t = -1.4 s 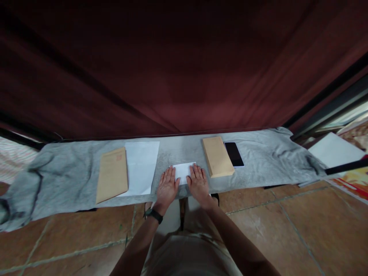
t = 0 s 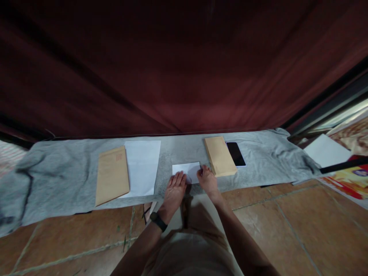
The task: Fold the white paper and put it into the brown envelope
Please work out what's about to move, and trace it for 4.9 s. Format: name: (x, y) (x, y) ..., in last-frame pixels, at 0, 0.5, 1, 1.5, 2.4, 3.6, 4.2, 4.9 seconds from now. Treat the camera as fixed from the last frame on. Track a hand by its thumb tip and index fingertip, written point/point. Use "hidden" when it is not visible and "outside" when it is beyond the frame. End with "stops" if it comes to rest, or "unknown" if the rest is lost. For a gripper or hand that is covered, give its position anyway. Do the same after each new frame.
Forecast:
left hand: (184, 185)/(186, 177) (197, 185)/(194, 173) (194, 180)/(199, 175) (176, 165)/(174, 164) (174, 179)/(173, 184) (187, 177)/(186, 166) (181, 177)/(177, 166) (192, 195)/(193, 180)
right hand: (200, 172)/(201, 168) (203, 173)/(199, 173) (205, 173)/(201, 174) (198, 172)/(195, 172) (200, 171)/(200, 165) (191, 178)/(192, 167) (194, 178)/(193, 167) (196, 178)/(196, 168)

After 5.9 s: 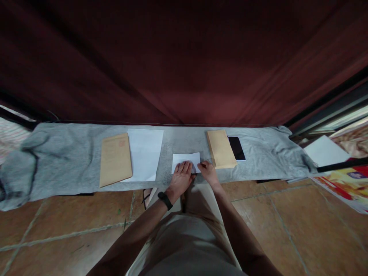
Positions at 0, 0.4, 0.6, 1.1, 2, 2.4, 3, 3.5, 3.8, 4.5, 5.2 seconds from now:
folded white paper: (186, 163) (188, 157) (184, 155) (187, 163) stops
left hand: (193, 175)/(192, 165) (190, 160)/(191, 154) (179, 151)/(179, 150) (176, 166)/(172, 161) (175, 167)/(174, 164) (187, 170)/(186, 160) (186, 170)/(181, 157) (185, 170)/(181, 159) (179, 170)/(179, 160) (183, 184)/(184, 173) (183, 188)/(182, 178)
right hand: (198, 165)/(198, 169) (200, 156)/(197, 159) (200, 158)/(198, 158) (199, 164)/(198, 163) (191, 170)/(190, 161) (191, 171)/(190, 161) (195, 171)/(195, 161) (197, 171)/(197, 162) (197, 172)/(197, 162) (197, 171)/(197, 161) (175, 169)/(172, 163)

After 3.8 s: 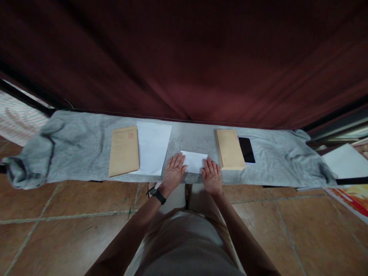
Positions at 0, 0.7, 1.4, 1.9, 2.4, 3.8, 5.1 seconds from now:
left hand: (185, 167)/(185, 157) (188, 182)/(190, 171) (188, 185)/(188, 175) (188, 185)/(188, 174) (189, 184)/(189, 172) (200, 169)/(201, 158) (191, 169)/(187, 156)
right hand: (203, 170)/(204, 160) (203, 170)/(204, 160) (181, 166)/(179, 159) (184, 165)/(182, 157) (198, 167)/(198, 158) (204, 170)/(206, 160) (200, 178)/(203, 166)

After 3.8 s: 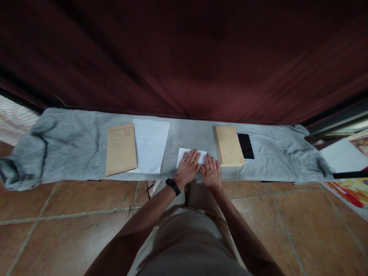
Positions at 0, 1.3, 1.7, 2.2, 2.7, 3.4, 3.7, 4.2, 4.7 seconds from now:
brown envelope: (121, 149) (121, 149) (121, 149) (121, 149) (121, 149) (117, 149) (116, 151) (141, 150) (157, 154)
left hand: (199, 166)/(200, 155) (190, 167)/(186, 154) (185, 167)/(180, 155) (184, 166)/(182, 156) (169, 162)/(165, 150) (128, 159)/(104, 154) (109, 158)/(101, 157) (146, 160)/(138, 164) (165, 175)/(163, 159)
right hand: (203, 167)/(205, 157) (200, 175)/(202, 163) (202, 174)/(203, 163) (205, 163)/(205, 155) (199, 166)/(199, 156) stops

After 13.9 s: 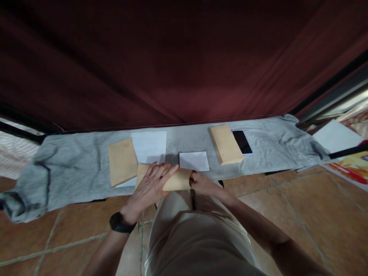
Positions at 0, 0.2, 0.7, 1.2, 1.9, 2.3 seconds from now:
brown envelope: (164, 179) (160, 170) (159, 166) (158, 161) (154, 162) (152, 161)
left hand: (169, 187)/(177, 166) (167, 179)/(168, 156) (165, 177)/(166, 154) (162, 172)/(164, 149) (160, 176)/(165, 152) (159, 172)/(168, 151)
right hand: (182, 179)/(179, 176) (186, 172)/(180, 170) (189, 169)/(184, 162) (200, 169)/(196, 161) (201, 165)/(203, 154) (199, 164)/(205, 154)

